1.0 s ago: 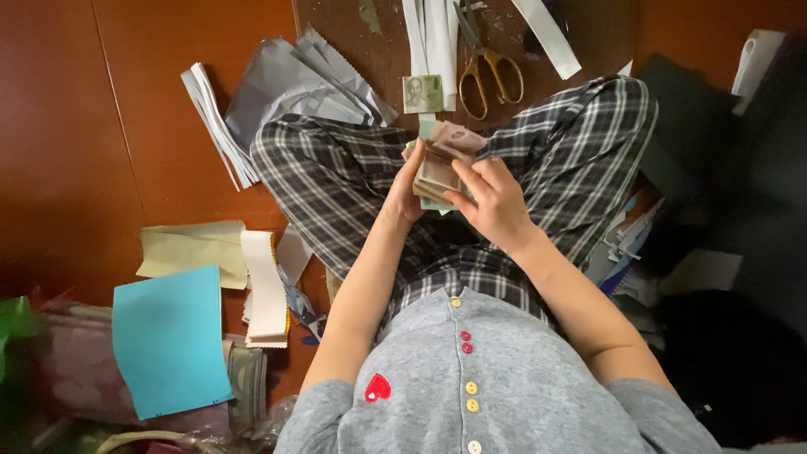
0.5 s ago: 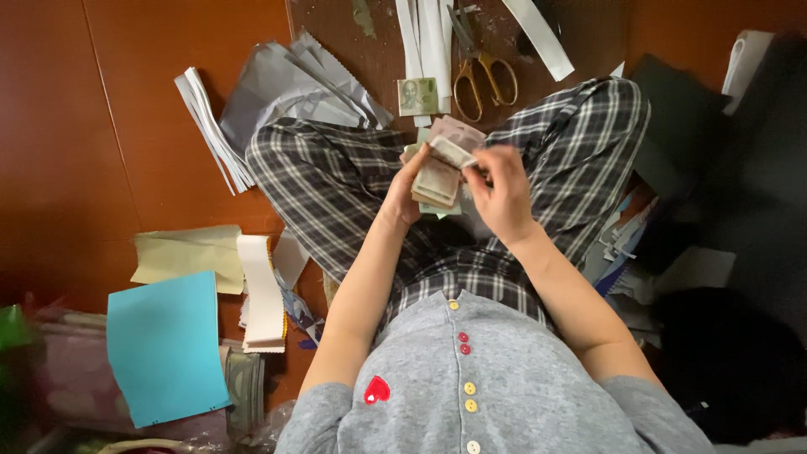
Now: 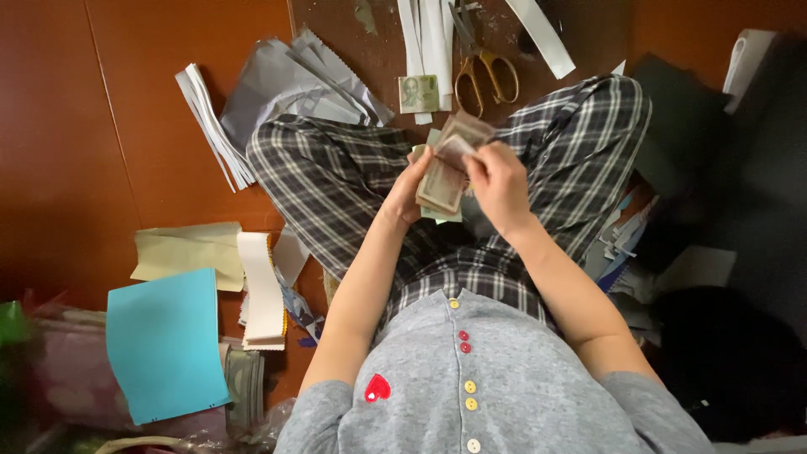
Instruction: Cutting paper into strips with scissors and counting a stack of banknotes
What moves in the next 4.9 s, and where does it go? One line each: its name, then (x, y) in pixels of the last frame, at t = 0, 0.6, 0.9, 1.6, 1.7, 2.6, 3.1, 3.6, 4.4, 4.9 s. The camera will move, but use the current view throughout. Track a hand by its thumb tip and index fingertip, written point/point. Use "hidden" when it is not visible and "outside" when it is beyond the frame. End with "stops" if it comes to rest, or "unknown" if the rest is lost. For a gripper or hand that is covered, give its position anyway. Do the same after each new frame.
stack of banknotes: (444, 170) (440, 161) (445, 158) (461, 183) (465, 184) (444, 155) (435, 159) (404, 129) (350, 89) (355, 97)
single worn banknote: hidden hidden hidden hidden hidden (458, 175) (500, 126) (456, 71) (344, 18) (327, 10)
small bunch of yellowish banknotes: hidden hidden hidden hidden hidden hidden (442, 153) (413, 129) (358, 86) (387, 79)
left hand: (436, 146)/(445, 152) (429, 140)/(430, 138) (436, 139)/(432, 135) (458, 187)/(471, 148) (461, 193)/(480, 147) (442, 142)/(443, 143) (448, 147)/(441, 145) (418, 120)/(399, 107) (363, 75)/(347, 72) (354, 70)/(352, 69)
right hand: (463, 159)/(473, 162) (450, 162)/(464, 163) (472, 151)/(476, 167) (478, 155)/(483, 173) (481, 155)/(486, 175) (477, 158)/(482, 178) (513, 133)/(506, 123) (474, 102)/(457, 52) (362, 46)/(355, 4) (381, 64)/(390, 77)

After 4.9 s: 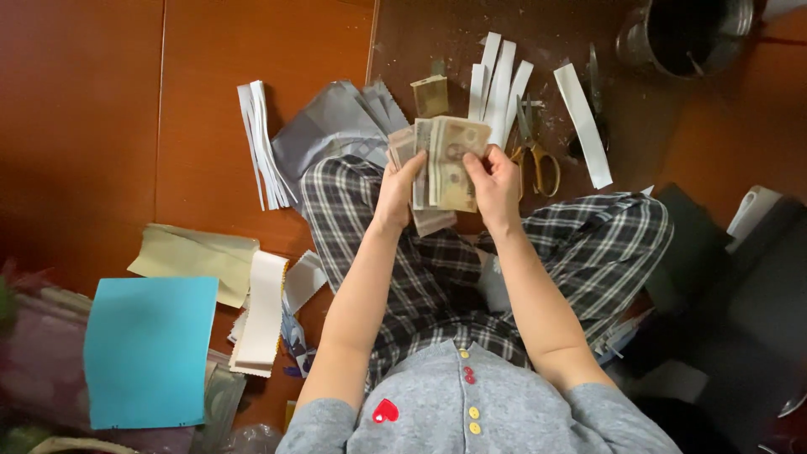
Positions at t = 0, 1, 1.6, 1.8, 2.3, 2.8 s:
stack of banknotes: (426, 170) (420, 160) (430, 232) (436, 214) (413, 248) (419, 188)
single worn banknote: (431, 96) (431, 96) (431, 96) (431, 96) (431, 96) (411, 146)
small bunch of yellowish banknotes: (460, 164) (486, 149) (484, 107) (509, 181) (420, 246) (426, 198)
left hand: (432, 148)/(428, 143) (424, 156)/(409, 143) (437, 223)/(432, 208) (438, 201)/(432, 186) (426, 239)/(413, 207) (420, 165)/(428, 152)
right hand: (460, 151)/(465, 164) (489, 144)/(487, 144) (489, 103)/(491, 109) (495, 164)/(503, 158) (441, 96)/(444, 73) (419, 140)/(420, 144)

